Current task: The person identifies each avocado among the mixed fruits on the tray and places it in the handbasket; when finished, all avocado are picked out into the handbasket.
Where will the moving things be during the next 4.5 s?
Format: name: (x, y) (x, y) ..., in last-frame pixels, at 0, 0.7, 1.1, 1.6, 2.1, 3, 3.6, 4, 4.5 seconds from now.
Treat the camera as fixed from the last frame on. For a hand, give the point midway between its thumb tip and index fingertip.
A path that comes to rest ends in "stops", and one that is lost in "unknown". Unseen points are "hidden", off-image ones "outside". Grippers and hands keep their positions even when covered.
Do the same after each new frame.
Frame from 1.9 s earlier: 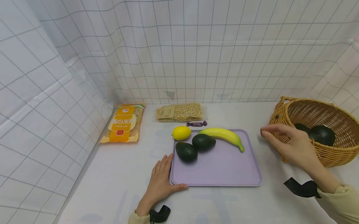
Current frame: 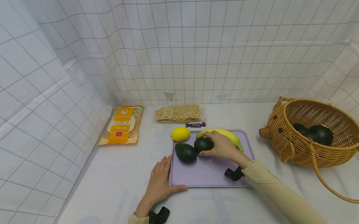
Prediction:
dark green avocado: (204, 145) (210, 152) (215, 154) (227, 142) (247, 126) (308, 112) (318, 113) (295, 122) (295, 122)
right hand: (193, 146) (198, 151) (203, 153) (215, 140) (237, 122) (301, 105) (311, 105) (309, 105) (264, 120)

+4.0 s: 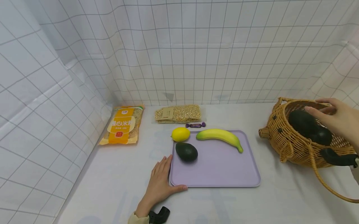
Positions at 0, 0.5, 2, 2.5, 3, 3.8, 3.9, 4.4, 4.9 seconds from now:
dark green avocado: (187, 152) (187, 152) (187, 150) (191, 153) (199, 150) (216, 134) (219, 132) (248, 116) (286, 103)
right hand: (308, 105) (263, 120) (179, 149) (183, 153) (190, 149) (208, 135) (211, 133) (240, 117) (280, 103)

